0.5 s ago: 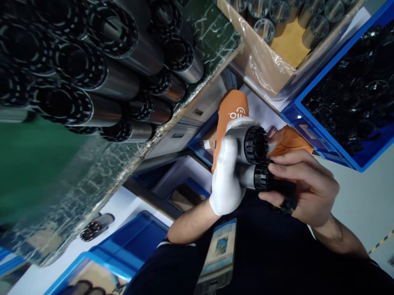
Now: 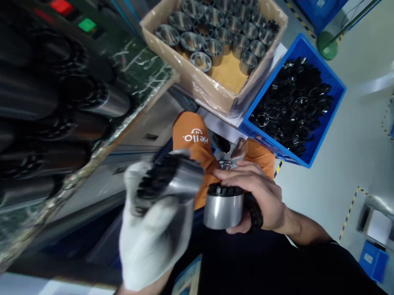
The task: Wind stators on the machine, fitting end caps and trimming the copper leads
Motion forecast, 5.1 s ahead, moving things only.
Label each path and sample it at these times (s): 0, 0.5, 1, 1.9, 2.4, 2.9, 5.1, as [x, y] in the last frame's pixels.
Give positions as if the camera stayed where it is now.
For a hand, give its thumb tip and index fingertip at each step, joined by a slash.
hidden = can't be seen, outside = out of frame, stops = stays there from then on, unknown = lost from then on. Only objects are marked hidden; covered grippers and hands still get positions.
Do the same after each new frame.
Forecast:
steel stator core: [175, 180] [191, 181] [208, 182] [197, 182] [193, 163] [190, 169] hidden
steel stator core: [223, 208] [217, 209] [212, 210] [211, 209] [203, 192] [198, 200] outside
bunch of black plastic end caps: hidden [271, 130] [288, 132] [238, 194] [241, 182] [251, 191] hidden
right hand: [205, 240]/[212, 183] [272, 132]/[257, 127] [280, 135]/[284, 130] [221, 197]/[215, 179] [241, 197]/[235, 176] [240, 187]/[230, 176] unknown

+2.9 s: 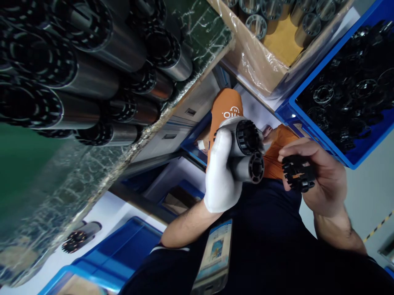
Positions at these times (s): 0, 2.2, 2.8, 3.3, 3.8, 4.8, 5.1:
steel stator core: [240, 138] outside outside outside outside hidden hidden
steel stator core: [249, 168] [44, 155] outside outside outside hidden hidden
steel stator core: [255, 28] hidden hidden hidden hidden [278, 147] [244, 141]
steel stator core: [272, 11] hidden hidden hidden hidden hidden [259, 168]
bunch of black plastic end caps: hidden hidden hidden [331, 82] [334, 87] [329, 152] [298, 176]
left hand: [222, 120]/[246, 125] [75, 148]/[5, 133] [11, 119]/outside unknown

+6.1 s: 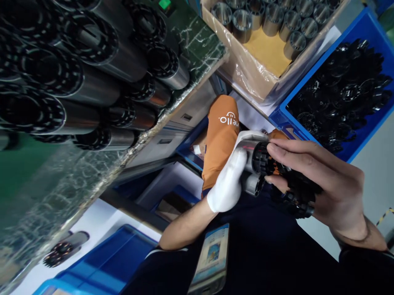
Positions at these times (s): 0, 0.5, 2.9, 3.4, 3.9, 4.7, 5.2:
steel stator core: [251, 157] [237, 154] hidden [249, 158] [248, 161] [239, 156] [236, 162]
bunch of black plastic end caps: [292, 188] [293, 179] [270, 172] [286, 176] [284, 184] [285, 166] [283, 170]
left hand: [233, 150]/[265, 148] [268, 167]/[250, 143] unknown
right hand: [271, 177]/[264, 149] [263, 176]/[274, 136] [258, 165]/[278, 174] [270, 175]/[270, 171] [261, 180]/[262, 164] [274, 164]/[272, 164] [271, 181]/[269, 169]

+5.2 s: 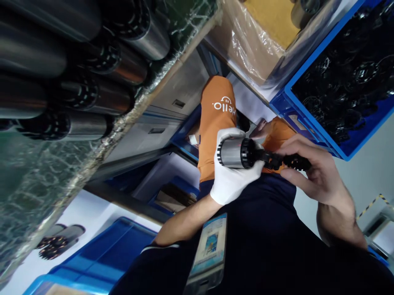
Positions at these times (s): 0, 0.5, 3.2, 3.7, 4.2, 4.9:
steel stator core: [234, 152] [245, 138] hidden hidden hidden hidden
steel stator core: [248, 170] [246, 167] outside hidden hidden hidden
bunch of black plastic end caps: [288, 161] [283, 170] hidden hidden hidden hidden
bunch of black plastic end caps: hidden hidden [325, 86] [323, 85] [318, 92] [363, 110]
left hand: [269, 160]/[244, 140] [232, 118]/[248, 122] unknown
right hand: [273, 174]/[273, 160] [258, 186]/[262, 159] [312, 83]/[317, 77] [319, 93]/[327, 65] [313, 85]/[320, 72] [359, 110]/[365, 67]

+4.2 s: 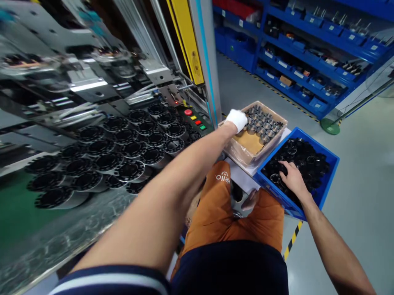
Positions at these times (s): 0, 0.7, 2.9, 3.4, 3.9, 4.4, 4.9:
steel stator core: hidden [235, 189] [218, 217] [219, 207] [221, 197] [224, 200] [218, 197]
steel stator core: hidden [232, 206] hidden hidden [223, 215] [224, 220] [237, 216]
bunch of black plastic end caps: [283, 170] [283, 183] [250, 212] [250, 226] [247, 222] [244, 228] [254, 220]
right hand: [277, 167]/[280, 160] [278, 182]/[280, 165] [243, 222]/[243, 204] [241, 239]/[245, 231] [232, 230]/[232, 206] [226, 238]/[228, 213] [235, 234]/[235, 204]

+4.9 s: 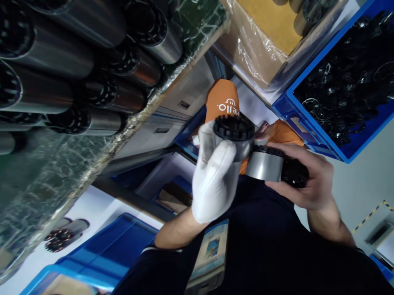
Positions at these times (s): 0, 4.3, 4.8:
steel stator core: [265, 165] [65, 146] [40, 140]
left hand: [241, 141]/[229, 125] [93, 146]/[43, 126] [72, 137]/[23, 115]

